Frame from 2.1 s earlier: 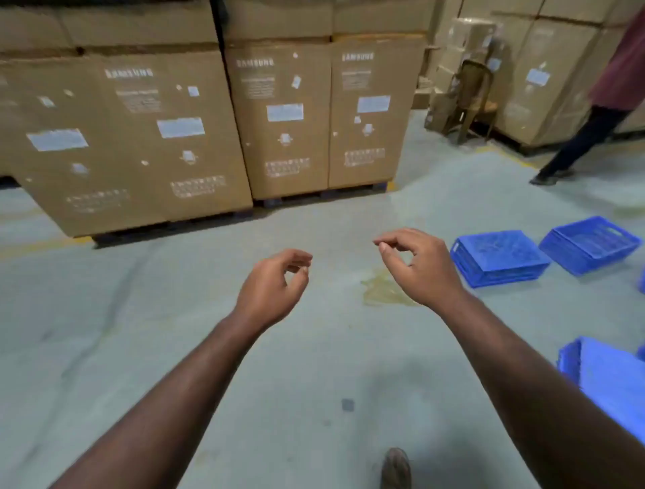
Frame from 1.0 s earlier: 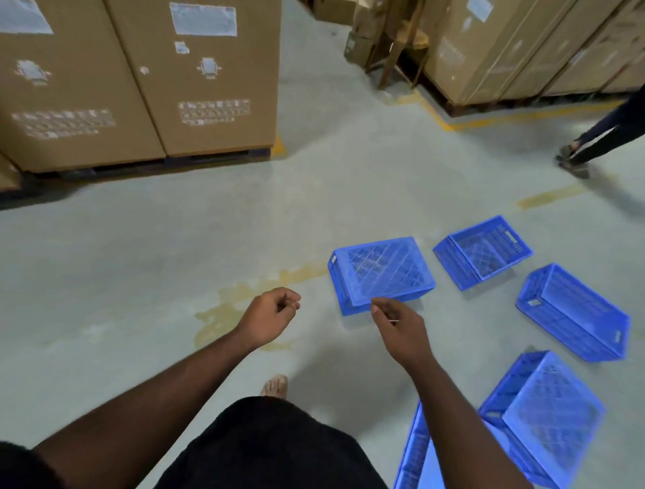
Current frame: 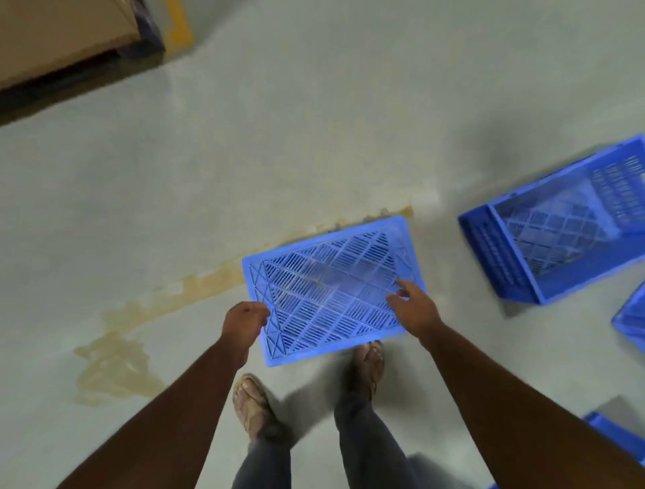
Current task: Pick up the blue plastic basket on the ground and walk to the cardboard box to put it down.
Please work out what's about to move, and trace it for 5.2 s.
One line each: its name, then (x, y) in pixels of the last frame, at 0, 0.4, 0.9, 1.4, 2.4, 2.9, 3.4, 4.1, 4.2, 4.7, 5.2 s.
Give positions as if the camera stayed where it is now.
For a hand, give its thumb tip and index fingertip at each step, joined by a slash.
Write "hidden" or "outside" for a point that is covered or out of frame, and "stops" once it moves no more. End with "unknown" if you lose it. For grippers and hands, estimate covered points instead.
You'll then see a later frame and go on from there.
blue plastic basket with lattice bottom: (334, 290) (338, 289) (321, 262) (318, 260) (321, 292) (306, 298) (146, 381) outside outside outside outside
left hand: (265, 311)/(268, 311) (265, 250)/(251, 269) (222, 253)/(221, 280) (235, 304)/(224, 309) (213, 314)/(218, 311) (209, 354)/(212, 354) outside outside outside outside outside
right hand: (386, 296)/(395, 284) (381, 252)/(410, 241) (400, 207)/(406, 232) (395, 268)/(406, 267) (400, 272)/(412, 263) (392, 298)/(398, 295) (275, 361)/(288, 332) outside outside outside outside

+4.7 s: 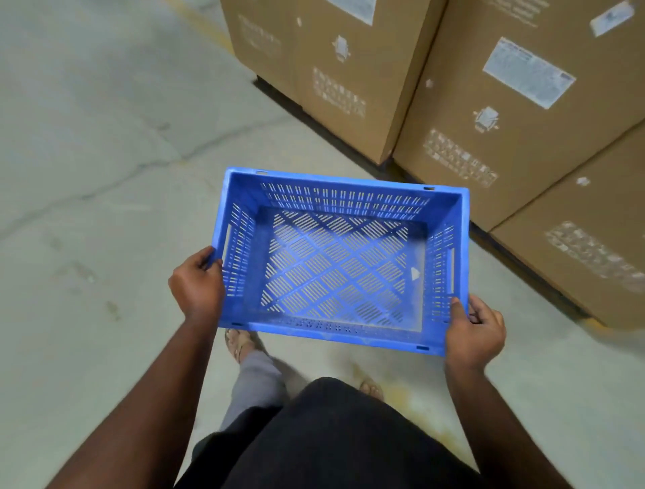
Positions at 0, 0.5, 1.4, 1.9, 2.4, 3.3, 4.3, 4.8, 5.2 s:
blue plastic basket with lattice bottom: (340, 262) (256, 155) (288, 97) (308, 159) (311, 174) stops
left hand: (217, 263)/(211, 249) (150, 119)/(153, 112) (233, 60)/(235, 55) (270, 132)/(268, 131) (277, 150)/(278, 146) (267, 170)/(280, 152) (263, 169)/(279, 153) (276, 164)/(283, 162) (258, 142)/(267, 146)
right hand: (455, 300)/(467, 296) (333, 206)/(347, 206) (330, 132)/(332, 142) (329, 199)/(335, 204) (330, 207)/(335, 212) (308, 205)/(326, 211) (310, 203)/(325, 214) (302, 176)/(313, 179) (270, 166)/(279, 169)

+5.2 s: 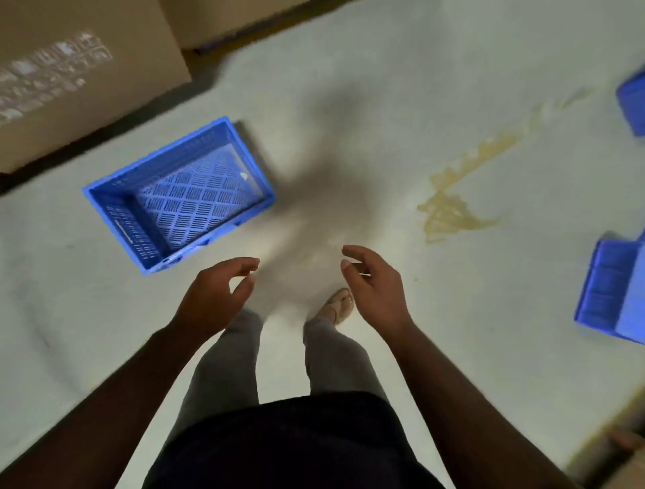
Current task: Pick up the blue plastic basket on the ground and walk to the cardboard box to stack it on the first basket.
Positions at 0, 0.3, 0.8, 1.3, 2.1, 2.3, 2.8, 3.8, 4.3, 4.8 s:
blue plastic basket with solid bottom: (617, 289) (617, 289) (617, 289) (617, 289) (617, 289) (617, 289) (617, 289) (631, 295) outside (636, 295)
left hand: (252, 278)/(259, 263) (374, 304)/(386, 293) outside outside outside outside outside outside outside outside
right hand: (347, 263)/(344, 248) (515, 330)/(510, 312) outside outside outside outside outside outside outside outside

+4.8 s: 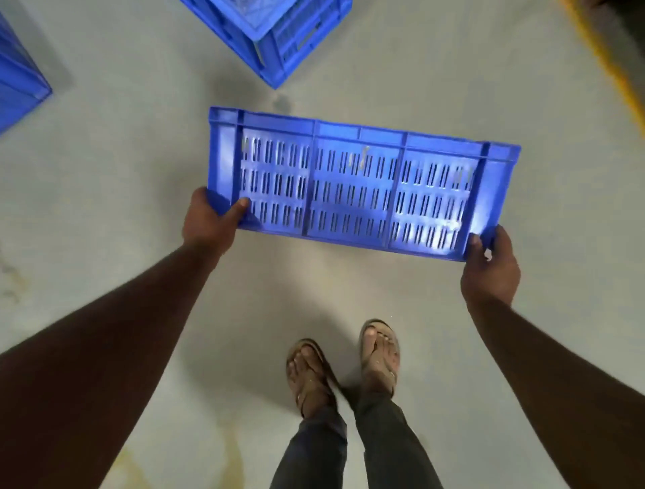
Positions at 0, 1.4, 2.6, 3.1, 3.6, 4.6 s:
blue plastic basket with solid bottom: (360, 184) (336, 294) hidden hidden hidden outside
left hand: (248, 200)/(223, 201) (201, 374)/(196, 370) unknown
right hand: (476, 242)/(485, 232) (485, 327)/(490, 318) unknown

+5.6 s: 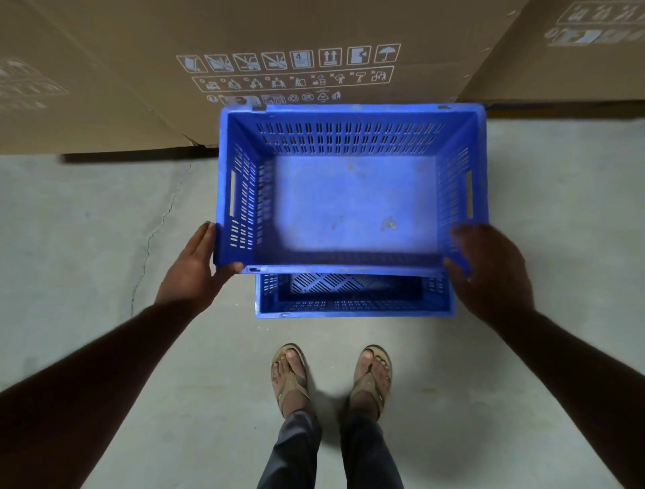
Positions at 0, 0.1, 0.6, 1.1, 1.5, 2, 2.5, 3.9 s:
blue plastic basket with solid bottom: (353, 190) (353, 191) (356, 186) (363, 226) (364, 225) (366, 248) (364, 244) (365, 255)
left hand: (238, 264)/(213, 224) (240, 285)/(232, 243) (231, 277)/(247, 261) (229, 324)/(248, 307) (239, 332)/(252, 306) (249, 339)/(254, 327) (249, 326)/(262, 306) (270, 349)/(257, 311)
right hand: (452, 259)/(458, 230) (450, 280)/(448, 260) (463, 263)/(453, 257) (480, 311)/(463, 308) (456, 319)/(443, 302) (458, 329)/(441, 318) (460, 325)/(441, 311) (429, 347)/(462, 305)

